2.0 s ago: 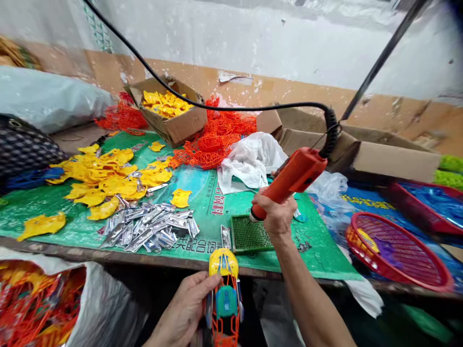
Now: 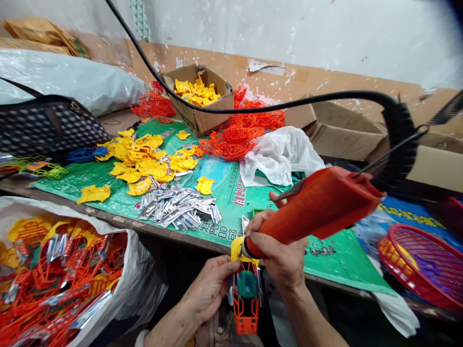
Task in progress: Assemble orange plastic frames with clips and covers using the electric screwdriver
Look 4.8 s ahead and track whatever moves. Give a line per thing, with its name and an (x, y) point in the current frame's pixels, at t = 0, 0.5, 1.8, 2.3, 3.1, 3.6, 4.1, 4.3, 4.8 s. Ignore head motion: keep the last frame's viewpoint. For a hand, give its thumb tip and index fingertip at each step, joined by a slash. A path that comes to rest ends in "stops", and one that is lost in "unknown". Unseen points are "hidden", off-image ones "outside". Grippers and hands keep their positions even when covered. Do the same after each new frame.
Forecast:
red electric screwdriver: (315, 208) (318, 209) (325, 208) (321, 211) (323, 212) (326, 214) (326, 214) (325, 214) (315, 211)

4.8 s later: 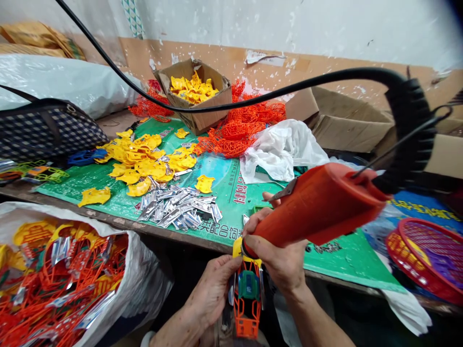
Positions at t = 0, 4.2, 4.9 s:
left hand: (246, 257)/(249, 266) (225, 159)/(224, 154) (214, 161)/(212, 159)
right hand: (247, 236)/(251, 233) (309, 179)/(314, 181) (309, 183)/(310, 175)

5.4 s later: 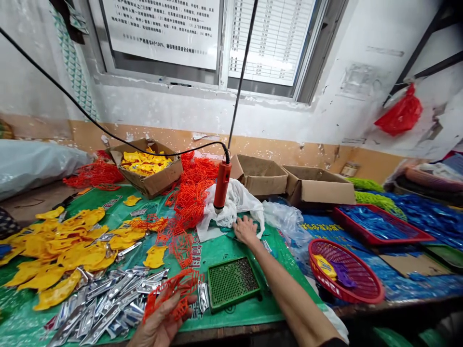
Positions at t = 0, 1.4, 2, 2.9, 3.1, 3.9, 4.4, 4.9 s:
teal plastic cover: hidden (216, 260) (204, 270) (182, 290) (177, 298) (180, 293) (188, 295) (180, 302)
left hand: (180, 290)/(184, 275) (160, 287)/(177, 277) (166, 301)/(178, 278) (181, 301)/(176, 285) (170, 285)/(177, 288) (174, 291)/(175, 283) (169, 291)/(172, 285) (171, 295)/(176, 285)
right hand: (233, 225)/(237, 219) (212, 259)/(213, 262) (194, 278)/(198, 290) (185, 264)/(184, 267) (179, 272)/(181, 266) (179, 302)/(179, 285) (192, 304)/(188, 277) (185, 310)/(178, 283)

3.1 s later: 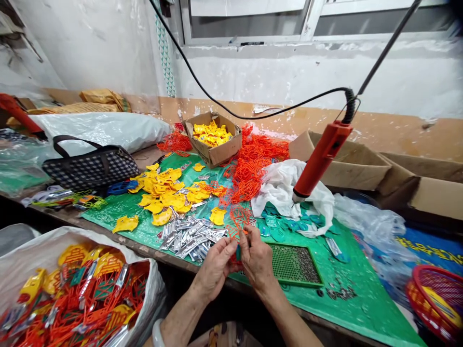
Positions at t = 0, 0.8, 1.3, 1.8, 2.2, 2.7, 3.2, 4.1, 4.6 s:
orange plastic lattice frame: (236, 253) (235, 249) (237, 256) (237, 258) (238, 259) (239, 264) (238, 261) (238, 266) (239, 274)
teal plastic cover: (239, 253) (244, 250) (253, 256) (247, 258) (245, 258) (244, 265) (238, 260) (239, 265) (241, 273)
left hand: (238, 241)/(241, 245) (241, 247)/(239, 241) (236, 246)/(237, 241) (240, 249)/(242, 243) (239, 251)/(241, 244) (240, 255)/(244, 251) (240, 257)/(238, 245) (243, 263)/(241, 251) (244, 270)/(243, 256)
right hand: (242, 233)/(241, 229) (242, 257)/(243, 243) (255, 264)/(255, 241) (249, 266)/(247, 243) (247, 266)/(246, 243) (246, 273)/(249, 244) (246, 272)/(259, 248) (242, 276)/(245, 262) (240, 283)/(246, 273)

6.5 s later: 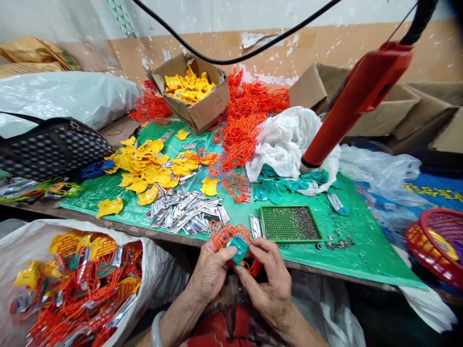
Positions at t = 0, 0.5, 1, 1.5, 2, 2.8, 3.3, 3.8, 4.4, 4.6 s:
red electric screwdriver: (352, 106) (352, 106) (352, 106) (352, 106) (352, 106) (326, 108) (304, 112) (330, 163) (336, 164) (337, 166)
orange plastic lattice frame: (236, 248) (235, 249) (235, 250) (233, 250) (246, 272) (248, 267) (250, 267) (257, 270) stops
teal plastic cover: (237, 249) (237, 248) (235, 249) (235, 250) (249, 271) (250, 262) (252, 263) (258, 265) stops
left hand: (240, 247)/(241, 235) (239, 246)/(239, 235) (237, 244)/(237, 235) (238, 245)/(238, 235) (250, 266)/(250, 258) (253, 257)/(255, 252) (255, 258)/(257, 259) (262, 261)/(266, 258) stops

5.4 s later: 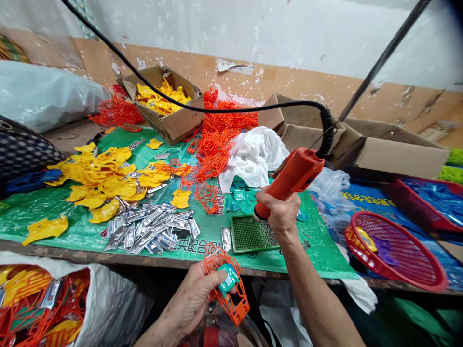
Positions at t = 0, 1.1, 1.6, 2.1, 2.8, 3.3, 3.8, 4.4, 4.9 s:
red electric screwdriver: (289, 182) (303, 235) (301, 235) (301, 251) (300, 260) (306, 244) (313, 214) (306, 219) (304, 217)
orange plastic lattice frame: (226, 285) (222, 275) (221, 275) (221, 274) (222, 272) (222, 273) (226, 277) stops
teal plastic cover: (228, 279) (226, 273) (226, 272) (226, 271) (227, 269) (229, 272) (232, 281) stops
left hand: (230, 274)/(235, 270) (230, 272)/(231, 262) (233, 271)/(233, 263) (231, 272)/(231, 263) (231, 269)/(233, 263) (231, 274)/(235, 265) (235, 284)/(241, 270) (233, 291)/(240, 268) (234, 291)/(241, 275)
right hand: (256, 192)/(264, 193) (262, 253)/(276, 213) (259, 255)/(273, 217) (254, 259)/(275, 217) (256, 260)/(279, 218) (262, 260)/(281, 216) (265, 254)/(266, 213) (259, 258)/(255, 222) (257, 256)/(255, 220)

